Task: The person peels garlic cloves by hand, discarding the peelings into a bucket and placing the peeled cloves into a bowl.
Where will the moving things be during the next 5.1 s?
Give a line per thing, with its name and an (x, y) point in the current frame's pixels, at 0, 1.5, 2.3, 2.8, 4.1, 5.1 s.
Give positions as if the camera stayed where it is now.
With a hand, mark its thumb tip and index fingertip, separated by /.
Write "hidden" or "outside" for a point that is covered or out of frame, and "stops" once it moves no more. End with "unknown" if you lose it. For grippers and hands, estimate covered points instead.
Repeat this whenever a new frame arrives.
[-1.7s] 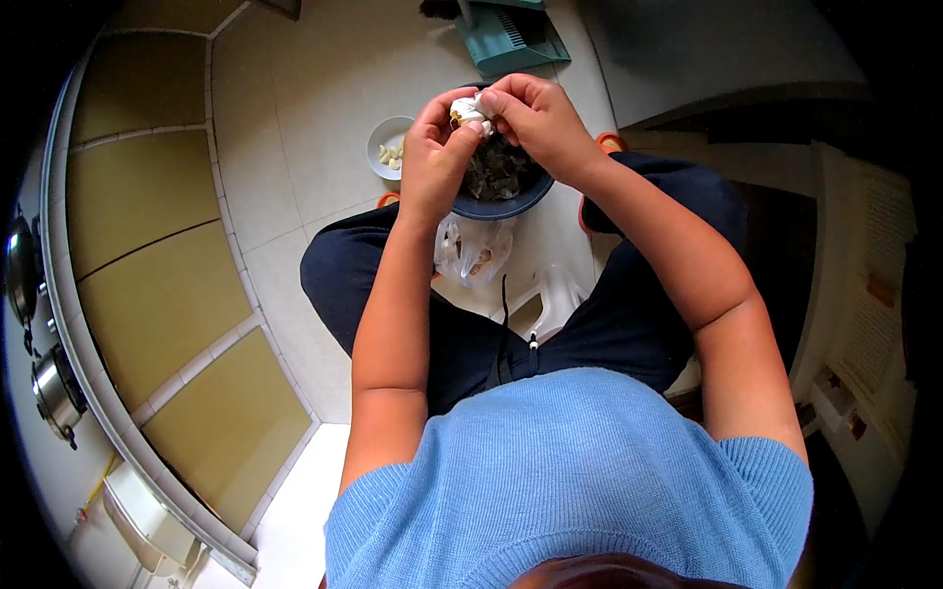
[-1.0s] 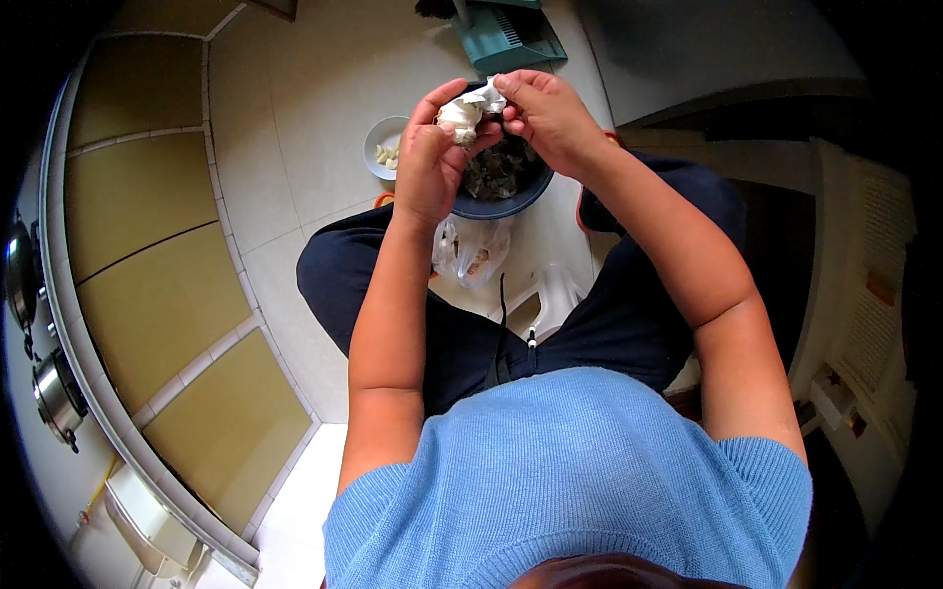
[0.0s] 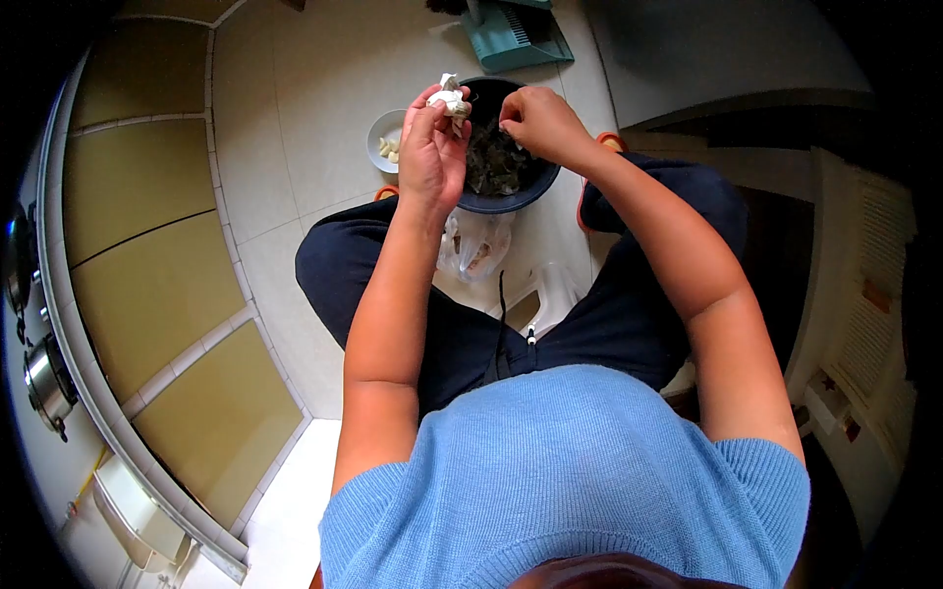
partial garlic bulb: (448, 105) (471, 104) (474, 105) (472, 105) (491, 116) (489, 116)
left hand: (438, 102)/(440, 85) (487, 119)/(464, 87) (478, 121)/(459, 82) (476, 114)/(463, 83) (479, 104)/(496, 106) (474, 96)/(498, 118)
right hand: (509, 121)/(510, 120) (493, 103)/(491, 107) (495, 101)/(495, 105) (488, 99)/(487, 105) (492, 91)/(488, 127) (483, 109)/(496, 130)

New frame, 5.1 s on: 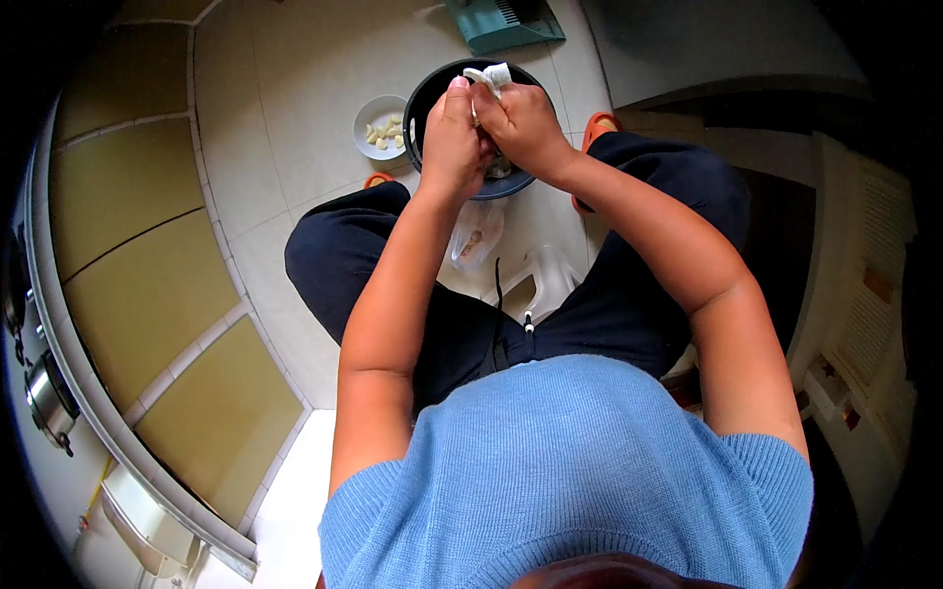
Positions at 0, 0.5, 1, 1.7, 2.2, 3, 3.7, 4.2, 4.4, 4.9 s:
partial garlic bulb: (477, 100) (461, 103) (460, 113) (461, 110) (457, 108) (388, 109) (445, 112) (423, 103) stops
pale garlic clove: hidden hidden hidden hidden hidden hidden hidden (447, 101) (454, 91) (463, 69)
left hand: (461, 80)/(487, 102) (447, 82)/(472, 94) (443, 89)/(467, 99) (434, 76)/(468, 84) (426, 73)/(451, 93) (351, 87)/(386, 87) (416, 74)/(459, 79) (406, 78)/(440, 81) (442, 81)/(446, 80) (447, 83)/(446, 85)
right hand: (471, 93)/(486, 114) (451, 96)/(481, 119) (453, 99)/(472, 113) (459, 90)/(471, 106) (459, 84)/(462, 118) (483, 109)/(494, 93) (454, 109)/(455, 116) (458, 93)/(449, 91) (463, 84)/(452, 84) (474, 61)/(461, 64)

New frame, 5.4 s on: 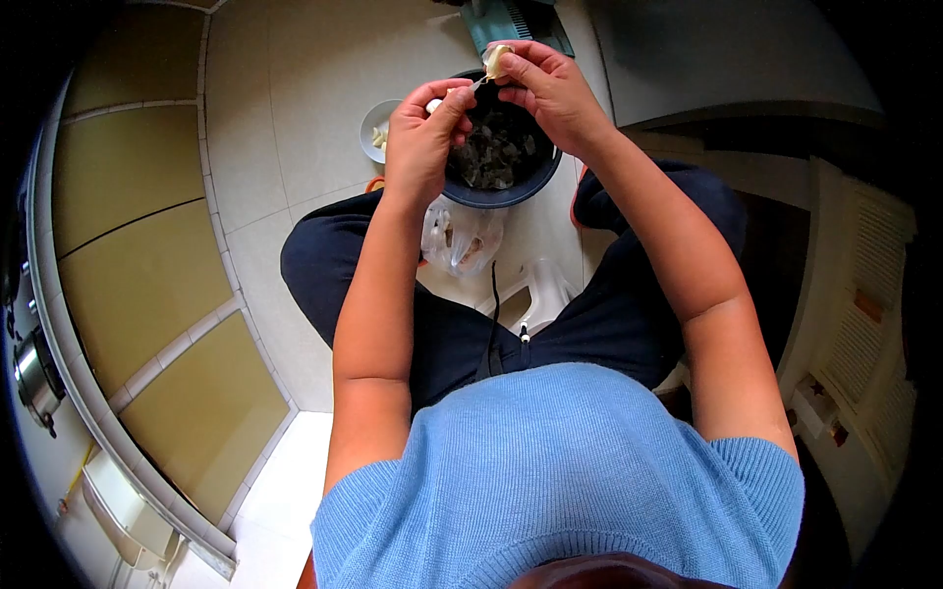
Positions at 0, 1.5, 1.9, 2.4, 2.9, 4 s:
pale garlic clove: (497, 62) (481, 78) (474, 78) (477, 83) (484, 81) (491, 86)
left hand: (467, 90)/(471, 84) (474, 95)/(475, 98) (473, 96)/(473, 100) (481, 101)/(484, 104) (467, 99)/(463, 105) (473, 105)/(458, 107)
right hand: (508, 56)/(493, 51) (493, 70)/(473, 67) (495, 68)/(480, 68) (483, 84)/(473, 76) (488, 84)/(475, 75) (494, 93)/(479, 74)

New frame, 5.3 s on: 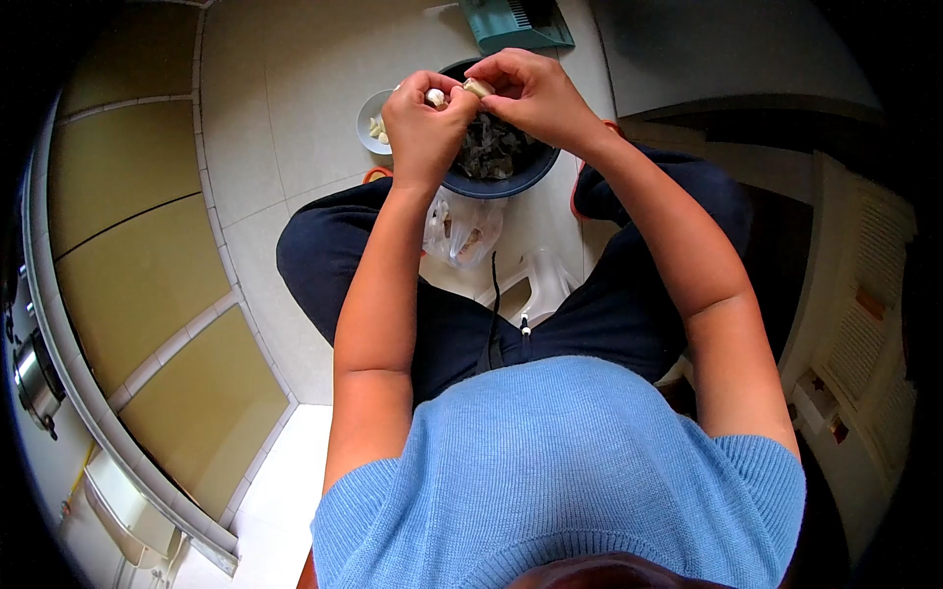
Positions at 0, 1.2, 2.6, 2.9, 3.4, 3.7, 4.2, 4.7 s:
pale garlic clove: (477, 88) (487, 71) (474, 80) (478, 80) (475, 89) (473, 93) (461, 78) (466, 79)
left hand: (463, 86)/(455, 91) (453, 93)/(457, 87) (466, 80)/(470, 77) (471, 79)/(477, 73) (487, 91)/(484, 80) (486, 96)/(481, 79) (456, 80)/(462, 64) (477, 86)/(468, 65)
right hand: (484, 96)/(473, 77) (488, 87)/(482, 63) (496, 79)/(500, 75) (499, 79)/(505, 76) (498, 74)/(504, 74) (509, 62)/(514, 62) (501, 80)/(501, 74) (491, 85)/(490, 84)

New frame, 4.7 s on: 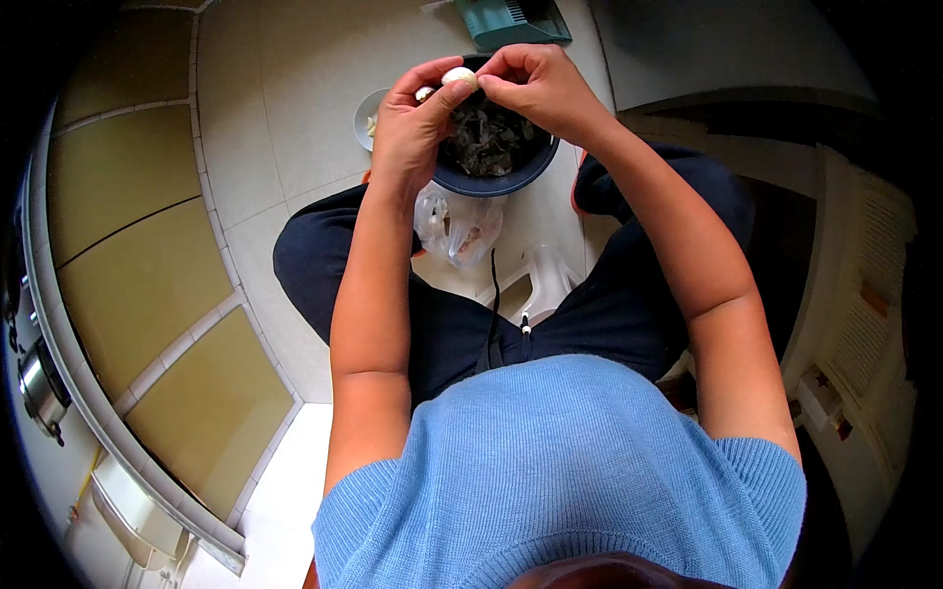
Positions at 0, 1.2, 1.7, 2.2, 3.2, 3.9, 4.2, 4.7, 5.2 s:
pale garlic clove: (458, 78) (447, 84) (465, 74) (473, 83) (471, 84) (452, 77) (454, 77) (469, 85) (472, 91)
left hand: (469, 85)/(459, 64) (460, 80)/(459, 71) (467, 83)/(464, 70) (478, 89)/(477, 81) (474, 90)/(475, 80) (446, 78)/(461, 60) (448, 79)/(463, 61) (471, 89)/(474, 73) (475, 95)/(480, 79)

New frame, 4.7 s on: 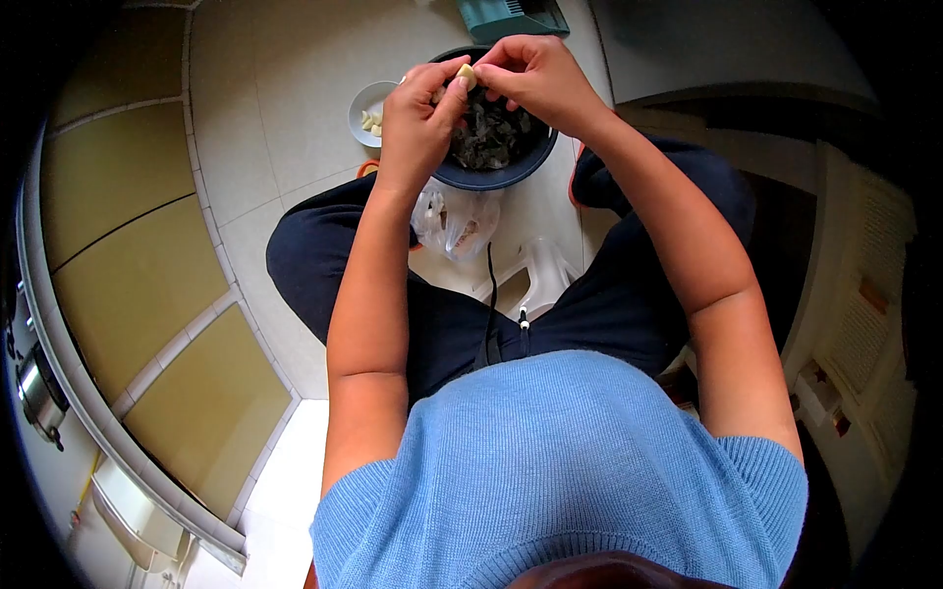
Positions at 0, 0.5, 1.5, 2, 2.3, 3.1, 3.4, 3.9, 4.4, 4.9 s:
partial garlic bulb: hidden hidden hidden (421, 110) (426, 109) (443, 106) (449, 105) (437, 104) (425, 103) (414, 102)
pale garlic clove: (466, 77) (469, 83) (452, 70) (434, 62) (452, 58) (486, 72) (509, 73) (509, 80) (509, 88) (501, 86)
left hand: (468, 80)/(471, 64) (473, 87)/(478, 70) (445, 72)/(461, 56) (418, 64)/(444, 44) (446, 68)/(457, 45) (483, 76)/(489, 56) (446, 55)/(473, 46) (455, 64)/(477, 56) (437, 65)/(445, 57) (381, 70)/(432, 52)
right hand: (479, 71)/(480, 73) (480, 79)/(482, 84) (481, 64)/(478, 64) (476, 76)/(472, 71) (468, 66)/(459, 69) (496, 38)/(478, 61) (502, 28)/(487, 55) (463, 94)/(456, 97) (471, 60)/(461, 66) (471, 58)/(460, 59)

